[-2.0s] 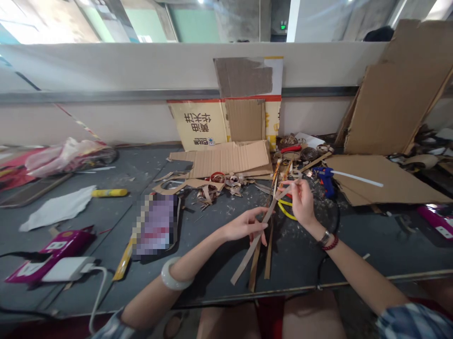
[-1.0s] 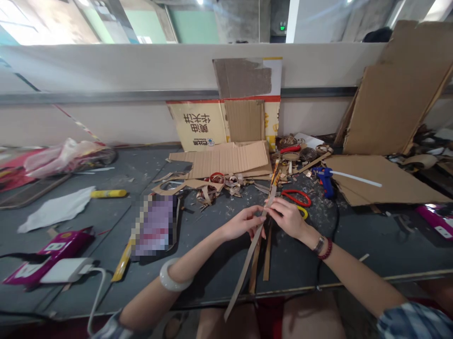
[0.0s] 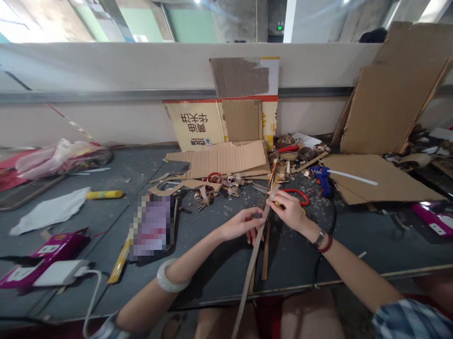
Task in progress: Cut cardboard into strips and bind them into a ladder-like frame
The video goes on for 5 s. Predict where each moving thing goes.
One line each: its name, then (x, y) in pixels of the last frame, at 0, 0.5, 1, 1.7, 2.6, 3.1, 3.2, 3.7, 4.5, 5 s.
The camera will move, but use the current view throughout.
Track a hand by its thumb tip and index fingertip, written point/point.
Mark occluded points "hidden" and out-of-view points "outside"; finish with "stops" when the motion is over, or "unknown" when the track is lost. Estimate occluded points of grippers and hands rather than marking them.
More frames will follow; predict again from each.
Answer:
long narrow cardboard strip: (256, 247) (254, 244) (253, 241) (253, 243) (245, 241) (260, 229) (266, 227) (286, 216) (273, 188) (252, 173)
left hand: (266, 219)/(266, 220) (266, 220)/(267, 218) (266, 222)/(264, 220) (266, 222)/(271, 215) (263, 216)/(267, 217) (243, 191)/(241, 192) (238, 189)/(236, 190) (237, 187)/(239, 189) (276, 230)/(286, 232) (259, 205)/(264, 201)
right hand: (270, 203)/(268, 206) (272, 201)/(271, 205) (280, 191)/(278, 186) (274, 198)/(270, 199) (285, 112)/(285, 114) (255, 201)/(274, 207) (255, 228)/(269, 226) (266, 202)/(265, 199) (272, 193)/(267, 192) (268, 200)/(268, 204)

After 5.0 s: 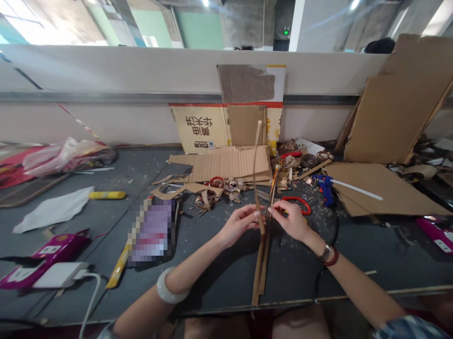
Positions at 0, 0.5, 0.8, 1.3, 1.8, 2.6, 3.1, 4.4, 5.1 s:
right hand: (270, 210)/(270, 213) (265, 227)/(264, 231) (265, 228)/(264, 230) (264, 229)/(263, 233) (265, 232)/(264, 235) (267, 229)/(267, 236) (266, 230)/(264, 235) (266, 232)/(264, 236) (268, 226)/(268, 231)

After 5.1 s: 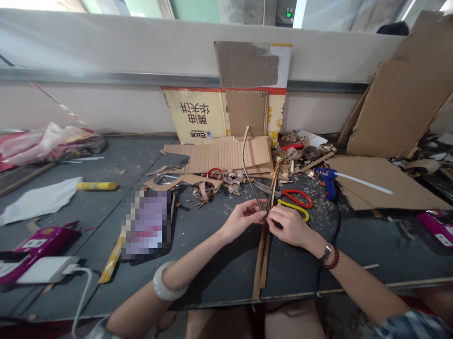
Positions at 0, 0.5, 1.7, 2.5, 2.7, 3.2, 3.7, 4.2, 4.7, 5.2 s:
long narrow cardboard strip: (248, 177) (245, 177) (247, 178) (252, 170) (252, 166) (257, 171) (264, 174) (275, 175) (274, 183) (274, 183)
left hand: (267, 213)/(267, 201) (265, 213)/(266, 201) (269, 225)/(272, 205) (270, 228)/(271, 204) (269, 225)/(267, 198) (266, 223)/(260, 193) (266, 218)/(271, 207) (265, 218)/(272, 208) (266, 218)/(267, 221) (264, 217)/(265, 222)

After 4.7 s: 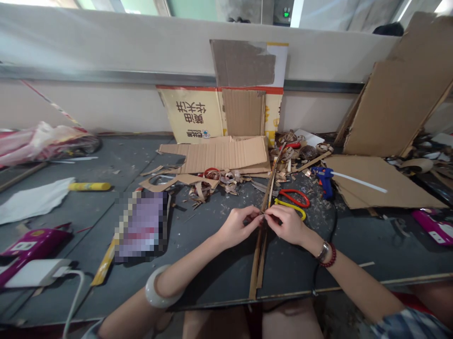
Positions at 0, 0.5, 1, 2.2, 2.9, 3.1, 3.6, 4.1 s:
long narrow cardboard strip: (270, 183) (271, 183) (271, 183) (270, 183) (270, 183) (270, 183) (268, 188) (262, 191)

